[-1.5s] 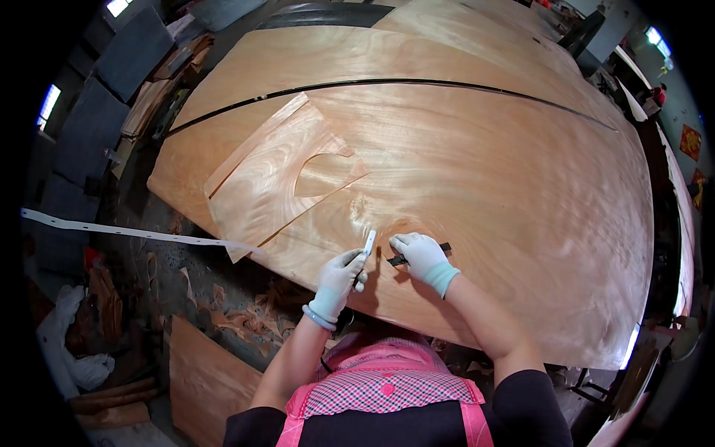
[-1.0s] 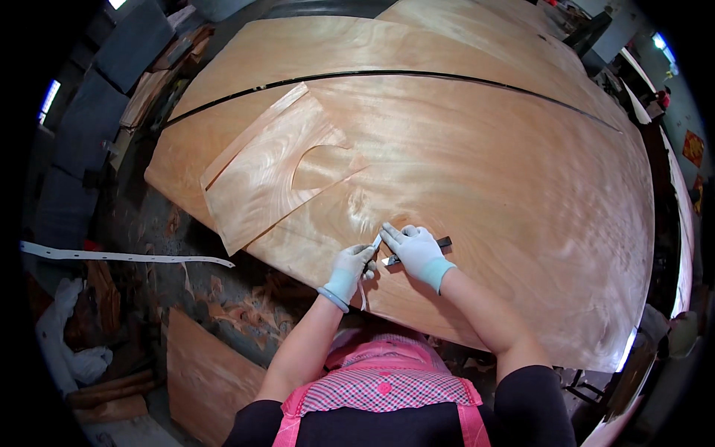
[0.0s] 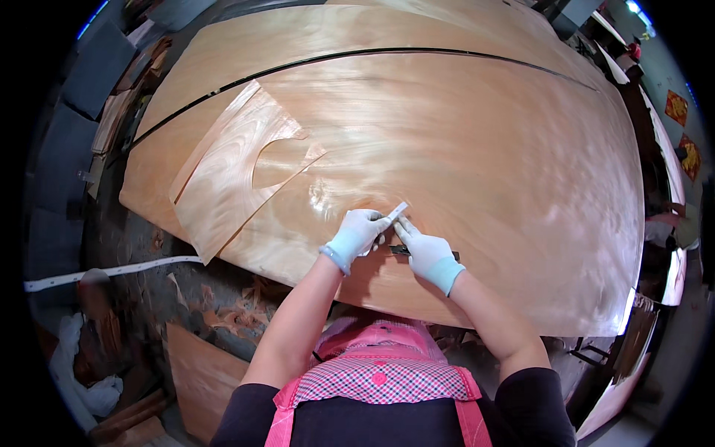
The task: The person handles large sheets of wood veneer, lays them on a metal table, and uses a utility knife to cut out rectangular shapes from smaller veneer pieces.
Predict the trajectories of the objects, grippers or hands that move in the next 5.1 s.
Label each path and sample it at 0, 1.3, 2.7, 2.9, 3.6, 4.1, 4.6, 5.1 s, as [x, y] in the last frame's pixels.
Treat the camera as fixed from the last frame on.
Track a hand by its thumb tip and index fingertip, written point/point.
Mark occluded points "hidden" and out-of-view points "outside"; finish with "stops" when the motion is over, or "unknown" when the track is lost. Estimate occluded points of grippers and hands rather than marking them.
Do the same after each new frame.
black utility knife: [422, 253] [414, 283] [365, 265] [300, 279] [138, 187] [85, 189] [88, 180] [139, 165]
small veneer piece with curved cutout: [237, 170] [237, 170] [237, 170] [237, 170] [169, 165] [100, 196] [97, 182] [111, 138]
short white tape strip: hidden [373, 260] [411, 251] [411, 251] [411, 251] hidden hidden hidden
left hand: [388, 222]/[389, 227] [365, 284]/[365, 292] [301, 317]/[302, 329] [272, 318]/[275, 325] [165, 304]/[170, 301] [77, 253]/[77, 249] [80, 191]/[83, 176] [91, 133]/[93, 126]
right hand: [412, 251]/[403, 226] [395, 285]/[373, 262] [360, 273]/[351, 257] [287, 276]/[282, 266] [130, 181]/[136, 187] [81, 199]/[87, 202] [83, 186]/[89, 185] [136, 167]/[145, 152]

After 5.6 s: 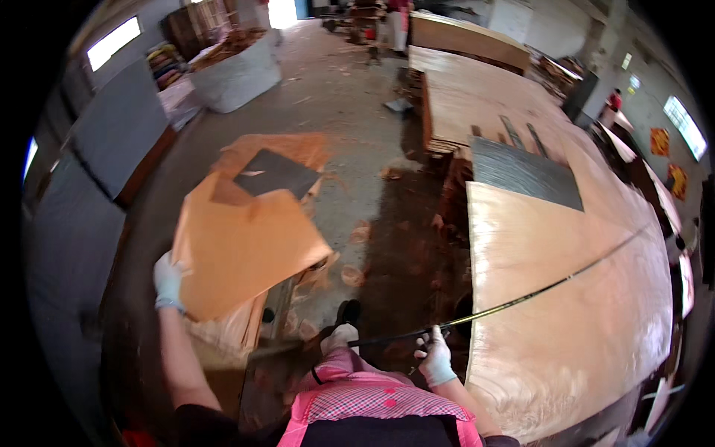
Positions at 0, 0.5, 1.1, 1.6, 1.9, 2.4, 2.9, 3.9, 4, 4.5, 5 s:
black utility knife: [426, 341] [422, 252] [507, 232] [479, 381] [438, 399] [450, 346] outside hidden hidden hidden hidden
long black rod: [525, 297] [505, 226] [545, 236] [455, 309] [439, 307] [445, 351] outside hidden hidden hidden hidden
small veneer piece with curved cutout: [240, 246] [234, 232] hidden hidden hidden hidden hidden hidden hidden hidden hidden
large veneer sheet with taped patch: [564, 296] [564, 296] [576, 318] [573, 338] [559, 347] [562, 366] [563, 401] outside outside outside outside
left hand: [180, 265]/[180, 253] [232, 223]/[215, 206] [397, 264]/[386, 262] [428, 313]/[415, 318] [431, 309]/[421, 317] [414, 359]/[407, 360] [403, 395]/[400, 392] outside outside outside outside
right hand: [436, 326]/[427, 329] [419, 246]/[421, 256] [497, 227]/[506, 224] [506, 381]/[501, 380] [463, 405]/[460, 398] [471, 347]/[461, 342] outside unknown

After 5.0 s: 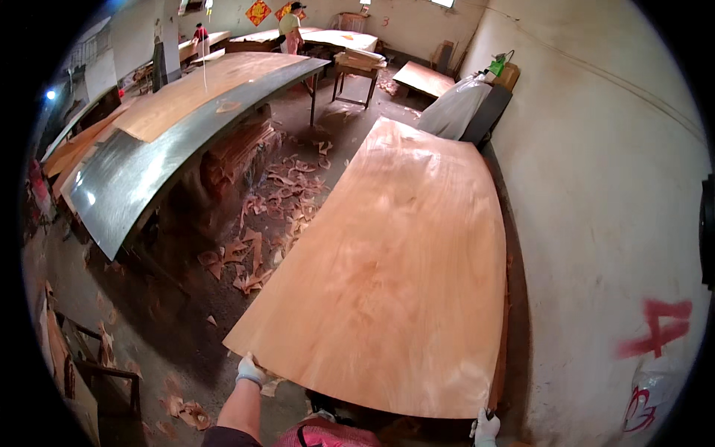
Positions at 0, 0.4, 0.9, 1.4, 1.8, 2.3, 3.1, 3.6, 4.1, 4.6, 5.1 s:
black utility knife: [480, 422] [474, 411] [452, 430] [450, 416] [456, 431] [460, 431] [444, 424] [436, 429] [475, 443] hidden hidden
long black rod: hidden hidden hidden hidden [453, 441] [456, 444] [441, 436] [444, 426] [493, 436] [492, 285] [393, 260]
large veneer sheet with taped patch: [391, 268] [387, 271] [389, 289] [374, 298] [370, 312] [373, 322] [374, 336] [393, 305] [419, 305] [401, 251] [401, 251]
left hand: [249, 352]/[255, 347] [272, 357]/[275, 354] [270, 377]/[273, 375] [285, 382]/[283, 379] [285, 385]/[290, 389] [292, 383]/[294, 387] [280, 383]/[282, 388] [350, 398]/[349, 382] [348, 393]/[344, 379] [303, 430]/[301, 427] [233, 432]/[235, 432]
right hand: [482, 407]/[479, 414] [474, 398]/[473, 406] [457, 419]/[451, 427] [454, 403]/[451, 410] [464, 410]/[456, 417] [467, 411]/[462, 415] [452, 411]/[447, 412] [440, 422]/[438, 422] outside [469, 405]/[467, 410] [387, 354]/[380, 363]

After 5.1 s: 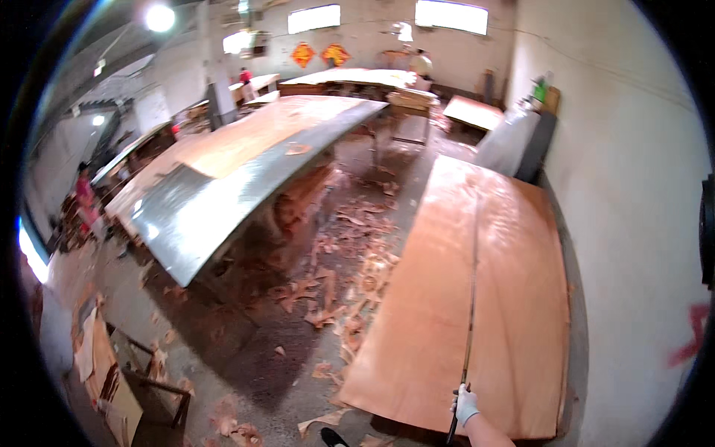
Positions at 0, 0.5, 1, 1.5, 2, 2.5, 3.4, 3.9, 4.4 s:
black utility knife: hidden hidden [244, 272] [262, 216] [237, 180] [229, 175] [269, 185] [284, 260] [252, 333]
long black rod: [473, 296] [377, 226] [276, 190] [242, 198] [220, 186] [201, 197] [207, 189] [240, 182] [225, 212]
large veneer sheet with knot hole: [257, 132] [257, 132] [257, 132] [257, 132] [257, 132] [249, 144] [255, 146] [258, 175] [239, 202]
left hand: outside [233, 410]/[238, 413] [213, 301]/[213, 303] [204, 288]/[204, 299] [213, 252]/[215, 259] [215, 244]/[218, 250] [206, 261]/[208, 267] [197, 262]/[200, 272] [172, 312]/[176, 325]
right hand: [463, 383]/[455, 392] [339, 310]/[338, 322] [244, 257]/[243, 269] [258, 215]/[259, 216] [236, 179]/[240, 173] [230, 175]/[233, 167] [262, 187]/[263, 189] [277, 265]/[279, 267] [244, 334]/[247, 337]

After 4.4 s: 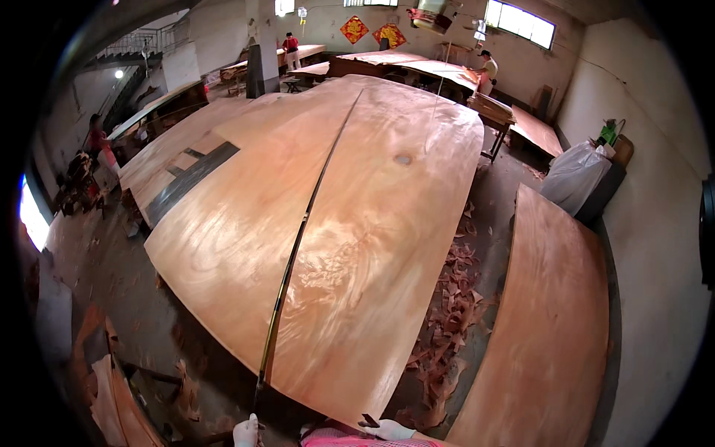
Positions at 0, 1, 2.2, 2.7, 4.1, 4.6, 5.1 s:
black utility knife: [370, 422] [267, 440] [243, 432] [332, 413] hidden [484, 209] [439, 164]
long black rod: [299, 240] [289, 185] stops
small veneer piece with curved cutout: [106, 407] [106, 407] hidden [91, 276] [372, 180] [384, 184] [381, 171]
large veneer sheet with knot hole: [330, 235] [322, 197] stops
left hand: [254, 415]/[262, 429] [144, 442]/[141, 441] unknown
right hand: [364, 428]/[360, 425] outside [241, 441]/[252, 446] [327, 415]/[331, 421] [474, 263]/[470, 265] [476, 206]/[480, 207] [434, 166]/[432, 169]

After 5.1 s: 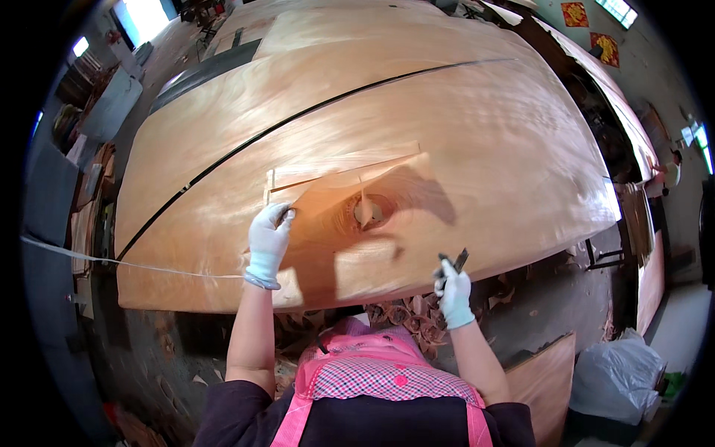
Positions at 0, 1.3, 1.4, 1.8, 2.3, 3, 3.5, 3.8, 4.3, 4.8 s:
black utility knife: [457, 266] [415, 208] [401, 213] [346, 230] [404, 219] [357, 200] [412, 230] [423, 214] [373, 220] [374, 217]
small veneer piece with curved cutout: [346, 201] [329, 236] [330, 233] [328, 233] [328, 230] [324, 229] [332, 233] [332, 234] [320, 230] [323, 229]
left hand: [289, 218]/[289, 212] [346, 238]/[332, 226] [344, 235]/[326, 217] [331, 234]/[319, 215] [348, 228]/[317, 217] [349, 229]/[307, 219] [347, 236]/[349, 211] [345, 236]/[346, 209] [307, 233]/[293, 227] [252, 268]/[253, 278]
right hand: [445, 262]/[440, 260] [408, 215]/[413, 207] [398, 223]/[399, 214] [357, 241]/[349, 220] [420, 215]/[400, 219] [370, 196]/[352, 204] [427, 247]/[412, 218] [420, 220]/[414, 194] [380, 215]/[363, 209] [378, 216]/[362, 212]

